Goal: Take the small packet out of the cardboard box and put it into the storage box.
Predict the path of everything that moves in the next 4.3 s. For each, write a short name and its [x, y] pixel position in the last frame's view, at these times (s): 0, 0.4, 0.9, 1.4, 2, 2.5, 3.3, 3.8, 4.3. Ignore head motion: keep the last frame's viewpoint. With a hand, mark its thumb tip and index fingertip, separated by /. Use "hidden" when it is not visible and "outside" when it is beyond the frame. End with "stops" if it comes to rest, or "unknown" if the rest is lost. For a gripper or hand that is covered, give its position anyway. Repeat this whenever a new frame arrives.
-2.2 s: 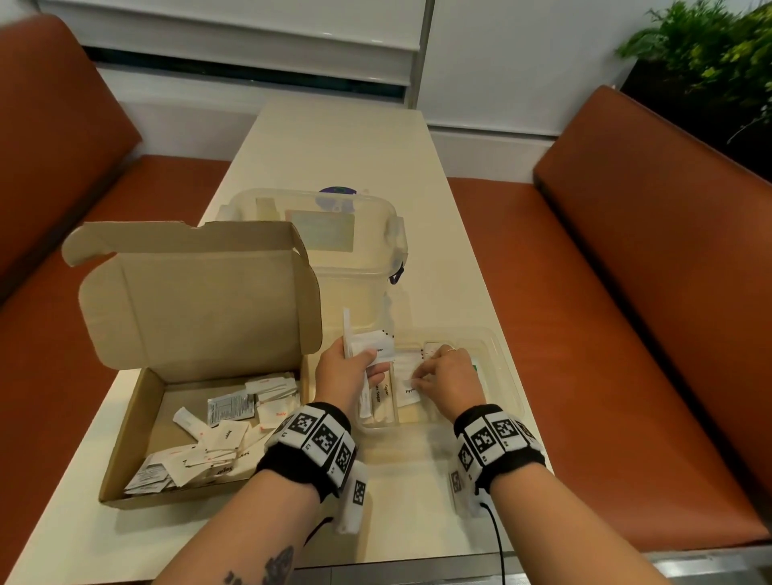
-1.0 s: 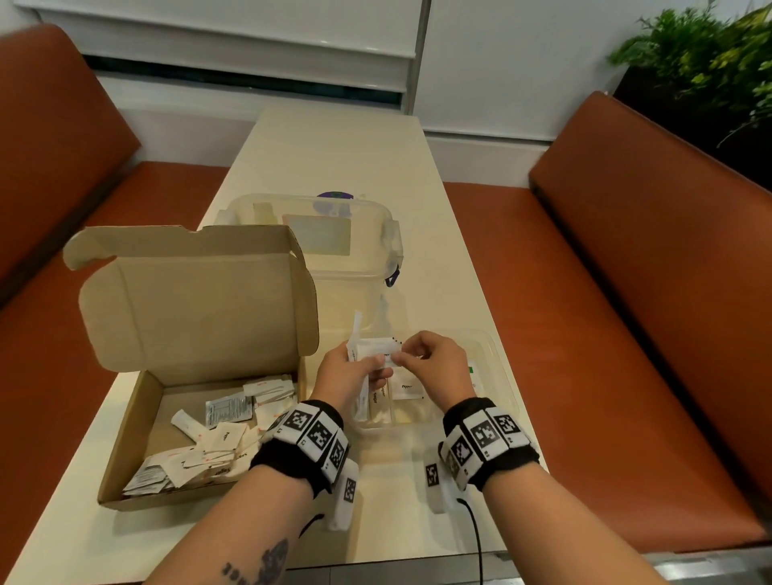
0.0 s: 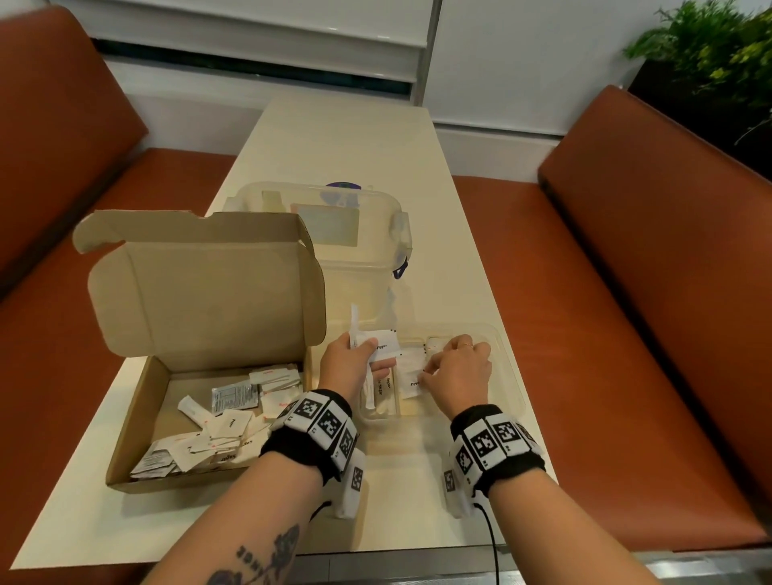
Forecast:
small white pepper packet: hidden hidden hidden hidden [396, 350] [416, 370] [408, 376] stops
right hand: [421, 368]/[427, 369] [421, 373]/[415, 367] [414, 383]/[423, 374] [413, 382]/[419, 378] [400, 352]/[411, 348] [427, 366]/[437, 365] [422, 369]/[420, 356] [421, 366]/[414, 360] [427, 364]/[422, 359]

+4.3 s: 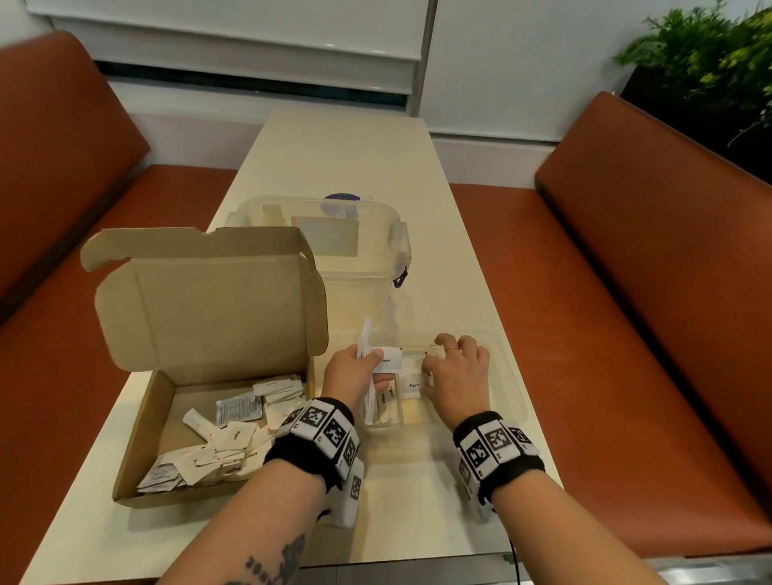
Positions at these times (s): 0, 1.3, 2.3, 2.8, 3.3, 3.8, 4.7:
bunch of white packets and sticks: [380, 359] [368, 368] [370, 368] [370, 337] [352, 329] [364, 332] [384, 352]
white stick packet: hidden hidden hidden [396, 366] [411, 359] [394, 363] [392, 386]
left hand: [379, 349]/[380, 349] [378, 346]/[388, 355] [381, 349]/[390, 356] [379, 331]/[397, 340] [360, 330]/[375, 326] [387, 341]/[377, 356] [382, 374]/[374, 375]
right hand: [430, 372]/[425, 366] [409, 375]/[415, 372] [411, 366]/[420, 368] [400, 384]/[395, 378] [424, 367]/[412, 361] [400, 372]/[403, 369] [460, 380]/[470, 350]

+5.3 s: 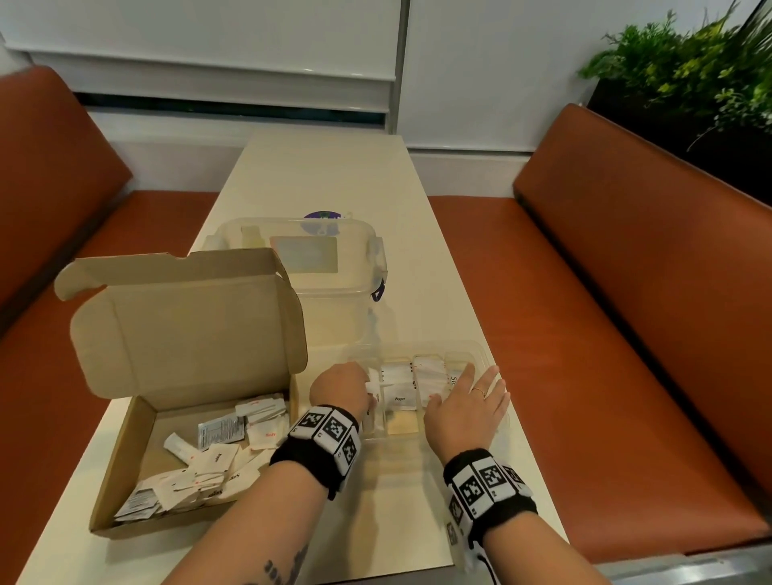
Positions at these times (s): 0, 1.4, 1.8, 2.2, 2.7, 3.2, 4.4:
bunch of white packets and sticks: [370, 385] [362, 377] [330, 355] [356, 369] [323, 370] hidden [385, 372]
white stick packet: [375, 406] hidden [353, 416] [353, 416] [353, 416] hidden hidden
white stick packet: hidden [381, 359] [389, 361] [391, 357] [373, 378] [352, 404] hidden
left hand: [370, 394]/[362, 382] [355, 343]/[373, 375] [331, 339]/[349, 337] [385, 373]/[378, 379] [332, 379]/[334, 378] [338, 388]/[329, 389] [376, 333]/[402, 334]
right hand: [438, 391]/[474, 361] [384, 358]/[383, 359] [408, 349]/[410, 350] [407, 343]/[403, 341] [376, 382]/[382, 375] [372, 387]/[367, 390] [389, 364]/[388, 366]

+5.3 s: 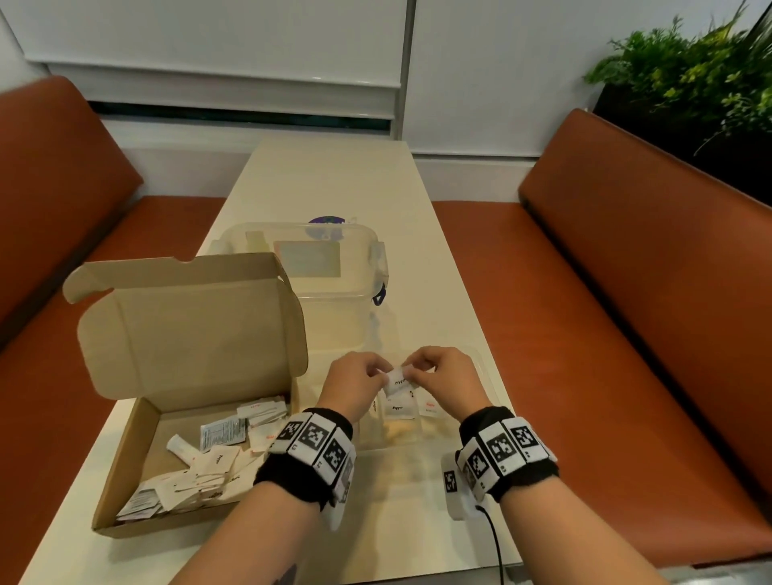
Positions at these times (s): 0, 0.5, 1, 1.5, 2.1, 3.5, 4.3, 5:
bunch of white packets and sticks: [396, 380] [397, 389] [400, 394] [403, 395] [393, 398] hidden hidden hidden
stack of white red-print packets: hidden hidden hidden hidden hidden [266, 408] [318, 372] [368, 386]
left hand: [385, 376]/[393, 369] [383, 392]/[391, 387] [387, 387]/[392, 385] [382, 386]/[389, 385] [348, 353]/[350, 356] [251, 408]/[256, 408] [337, 373]/[329, 357] [367, 375]/[373, 370]
right hand: [405, 369]/[402, 369] [403, 387]/[408, 386] [405, 390]/[403, 388] [406, 391]/[405, 393] [408, 390]/[405, 392] [288, 395]/[298, 405] [336, 365]/[340, 370] [450, 369]/[447, 359]

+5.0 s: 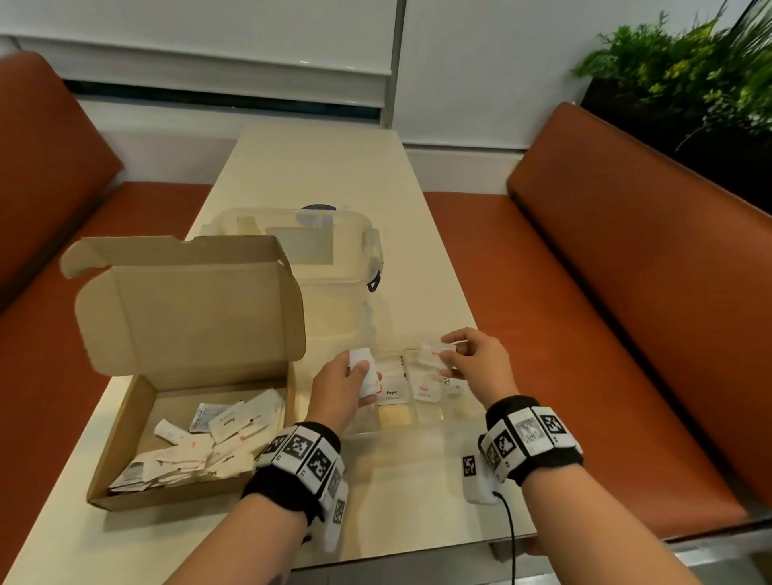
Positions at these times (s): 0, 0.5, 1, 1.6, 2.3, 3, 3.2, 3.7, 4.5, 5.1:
stack of white red-print packets: [363, 370] [364, 376] [393, 360] [385, 353] [375, 365] [371, 369] [371, 370] [382, 372] [384, 368] [372, 369]
small white red-print packet: [435, 355] [425, 384] [426, 391] hidden hidden hidden hidden hidden hidden hidden
small white red-print packet: hidden hidden [413, 371] [412, 357] [427, 385] [419, 385] [418, 385] hidden hidden hidden
small white red-print packet: hidden hidden hidden hidden hidden hidden hidden hidden [411, 366] [422, 385]
left hand: [362, 360]/[368, 355] [362, 365]/[369, 362] [400, 356]/[405, 357] [392, 350]/[394, 344] [389, 363]/[384, 355] [384, 370]/[380, 366] [384, 371]/[380, 367] [394, 379]/[387, 369] [390, 363]/[387, 352] [374, 368]/[371, 354]
right hand: [444, 354]/[441, 344] [431, 377]/[434, 374] [417, 359]/[412, 355] [415, 363]/[415, 365] [433, 381]/[434, 379] [434, 386]/[434, 386] [436, 380]/[430, 385] [417, 366]/[419, 365] [410, 360]/[410, 354] [428, 378]/[428, 379]

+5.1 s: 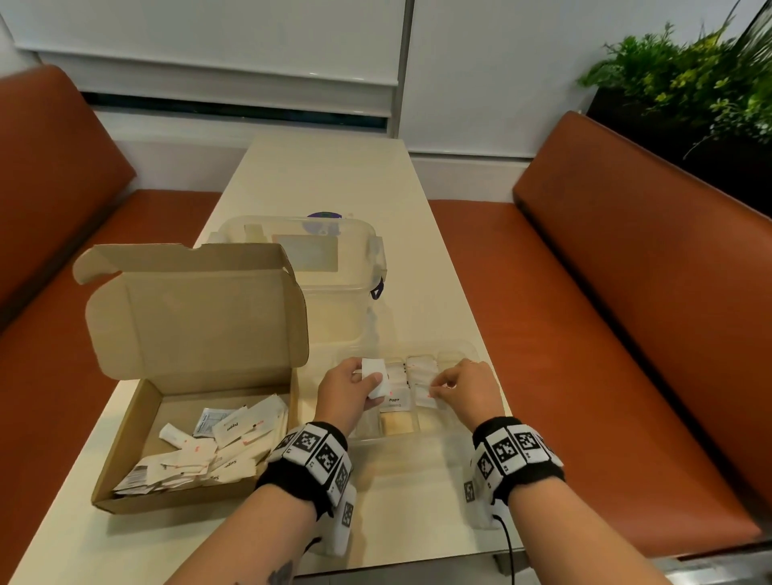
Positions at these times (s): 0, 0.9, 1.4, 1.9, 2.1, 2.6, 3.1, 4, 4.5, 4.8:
stack of white red-print packets: [374, 376] [380, 377] [369, 366] [375, 369] [371, 368] [369, 371] [372, 375] [423, 392] stops
small white red-print packet: hidden hidden [395, 368] [409, 379] [430, 383] [425, 401] [424, 396] hidden hidden hidden
left hand: [376, 375]/[373, 362] [386, 378]/[380, 368] [382, 375]/[381, 365] [390, 385]/[387, 371] [384, 380]/[379, 367] [382, 383]/[377, 370] [385, 390]/[378, 378] [408, 394]/[409, 382] [414, 402]/[412, 399] [415, 404]/[412, 399]
right hand: [431, 386]/[430, 387] [397, 376]/[405, 384] [401, 369]/[407, 372] [408, 381]/[411, 377] [441, 377]/[446, 377] [430, 398]/[438, 396] [438, 397]/[440, 394] [435, 389]/[441, 391] [430, 393]/[433, 393] [430, 389]/[433, 386]

